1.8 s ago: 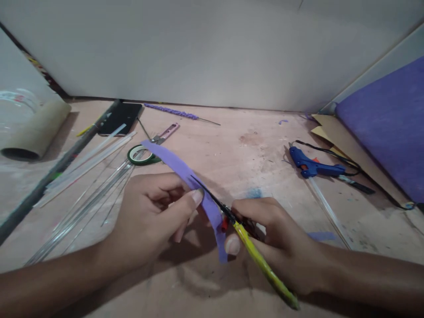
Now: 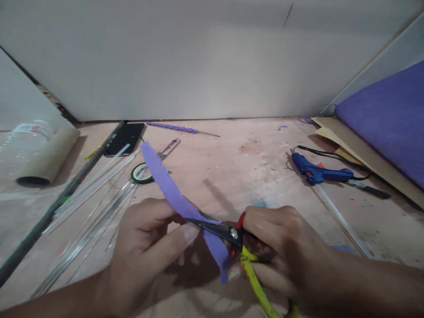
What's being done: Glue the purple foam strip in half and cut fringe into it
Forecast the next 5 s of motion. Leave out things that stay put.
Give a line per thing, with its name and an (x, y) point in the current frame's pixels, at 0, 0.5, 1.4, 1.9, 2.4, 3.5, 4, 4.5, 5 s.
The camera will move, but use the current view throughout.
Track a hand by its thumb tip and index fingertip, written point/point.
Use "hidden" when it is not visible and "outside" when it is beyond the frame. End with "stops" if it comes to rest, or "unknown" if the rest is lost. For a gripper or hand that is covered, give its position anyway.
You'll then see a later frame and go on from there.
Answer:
purple foam strip: (185, 208) (176, 205) (172, 207) (171, 208) (173, 209) (189, 207) (171, 201) (171, 206) (172, 208)
left hand: (206, 226)/(202, 242) (201, 223)/(206, 250) (204, 228)/(210, 255) (210, 233)/(205, 257) (211, 233)/(211, 250) (222, 231)/(212, 248) (216, 226)/(218, 242) (219, 227)/(221, 246) (218, 227)/(223, 243)
right hand: (232, 254)/(263, 256) (225, 260)/(263, 257) (229, 254)/(260, 254) (228, 255)/(262, 257) (228, 254)/(263, 257) (235, 239)/(267, 250) (231, 244)/(262, 247) (229, 248)/(257, 247) (234, 250)/(250, 244)

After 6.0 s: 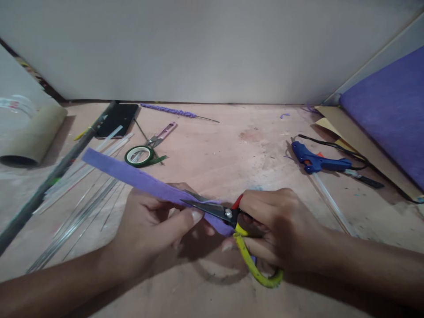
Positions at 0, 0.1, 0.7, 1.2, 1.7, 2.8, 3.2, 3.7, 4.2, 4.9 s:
purple foam strip: (169, 193) (169, 194) (173, 196) (175, 198) (187, 192) (183, 193) (193, 200) (195, 202) (196, 204) (219, 204)
scissors with red and yellow handles: (235, 222) (235, 222) (235, 221) (235, 221) (237, 218) (237, 218) (236, 219) (236, 219) (236, 218) (243, 213)
left hand: (207, 212)/(216, 226) (208, 211)/(219, 225) (210, 216)/(217, 232) (222, 223)/(219, 235) (220, 221)/(220, 232) (217, 208)/(215, 227) (217, 212)/(223, 227) (220, 219)/(223, 232) (223, 222)/(222, 234) (206, 188)/(195, 210)
right hand: (223, 233)/(250, 231) (228, 232)/(245, 227) (226, 233)/(239, 222) (223, 234)/(240, 223) (226, 222)/(255, 228) (232, 221)/(262, 231) (232, 223)/(260, 229) (243, 222)/(263, 231) (231, 222)/(260, 230) (222, 234)/(262, 231)

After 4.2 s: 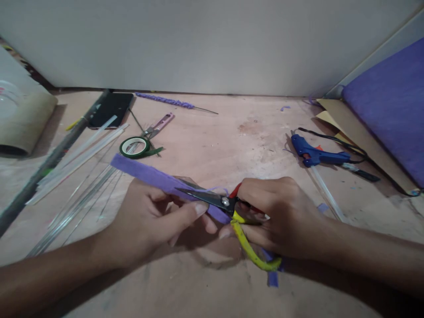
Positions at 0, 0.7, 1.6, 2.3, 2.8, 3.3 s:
purple foam strip: (192, 194) (215, 194) (214, 203) (219, 210) (221, 216) (223, 212)
scissors with red and yellow handles: (233, 209) (239, 204) (242, 216) (239, 215) (237, 215) (240, 210)
left hand: (219, 212)/(218, 224) (202, 178)/(191, 200) (207, 189)/(205, 208) (217, 197)/(207, 218) (219, 202)/(206, 229) (202, 183)/(197, 205)
right hand: (227, 213)/(257, 220) (218, 224)/(258, 221) (213, 269)/(246, 259) (209, 255)/(248, 250) (209, 256)/(258, 246) (211, 250)/(256, 245)

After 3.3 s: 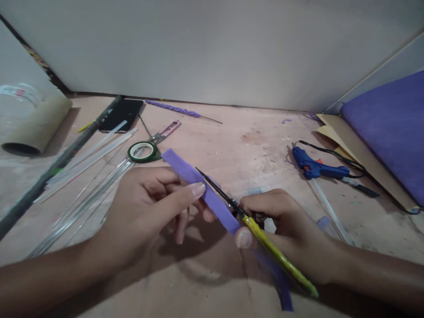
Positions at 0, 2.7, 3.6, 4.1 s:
purple foam strip: (228, 219) (230, 232) (230, 232) (233, 222)
scissors with red and yellow handles: (245, 217) (244, 224) (243, 230) (250, 203)
left hand: (209, 190)/(203, 211) (217, 204)/(216, 224) (213, 202)/(207, 226) (208, 192)/(204, 213)
right hand: (217, 255)/(260, 253) (216, 273)/(258, 258) (211, 276)/(244, 271) (223, 222)/(248, 232)

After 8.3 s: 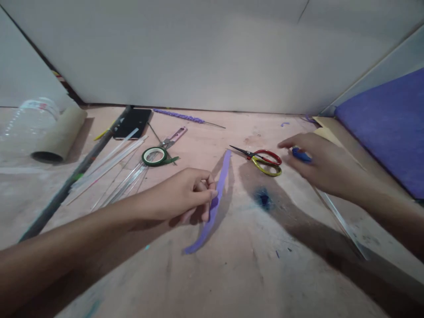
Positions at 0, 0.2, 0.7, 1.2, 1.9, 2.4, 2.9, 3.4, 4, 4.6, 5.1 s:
purple foam strip: (215, 205) (218, 209) (221, 223) (211, 185) (203, 205) (203, 208) (218, 203) (218, 235) (235, 207) (222, 170) (225, 171)
scissors with red and yellow handles: (258, 159) (258, 159) (272, 167) (275, 212) (273, 233) (274, 236) (295, 196) (268, 183) (259, 148) stops
left hand: (221, 200)/(207, 202) (219, 204)/(209, 201) (217, 192)/(205, 201) (223, 195)/(231, 212) (230, 217)/(235, 237) (239, 222)/(231, 241) (232, 212)/(242, 223) (215, 241)/(199, 247) (212, 219)/(197, 238) (190, 173)/(185, 187) (174, 173)/(164, 192)
right hand: (275, 157)/(275, 148) (272, 164)/(265, 160) (255, 181)/(269, 190) (263, 236)/(278, 225) (269, 238)/(283, 235) (265, 241)/(283, 239) (273, 197)/(295, 211) (260, 200)/(251, 180) (267, 198)/(280, 211) (256, 167)/(258, 172) (278, 172)/(283, 182)

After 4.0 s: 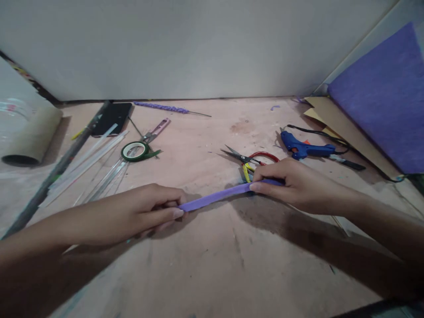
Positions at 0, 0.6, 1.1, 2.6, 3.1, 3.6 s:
purple foam strip: (215, 197) (206, 161) (207, 162) (209, 184) (202, 201) (202, 200)
left hand: (190, 210)/(178, 230) (169, 166)/(168, 181) (153, 167)/(146, 187) unknown
right hand: (248, 185)/(262, 197) (241, 156)/(245, 160) (259, 158)/(268, 169) (260, 163)/(275, 181) (257, 170)/(260, 176) (258, 171)/(258, 174)

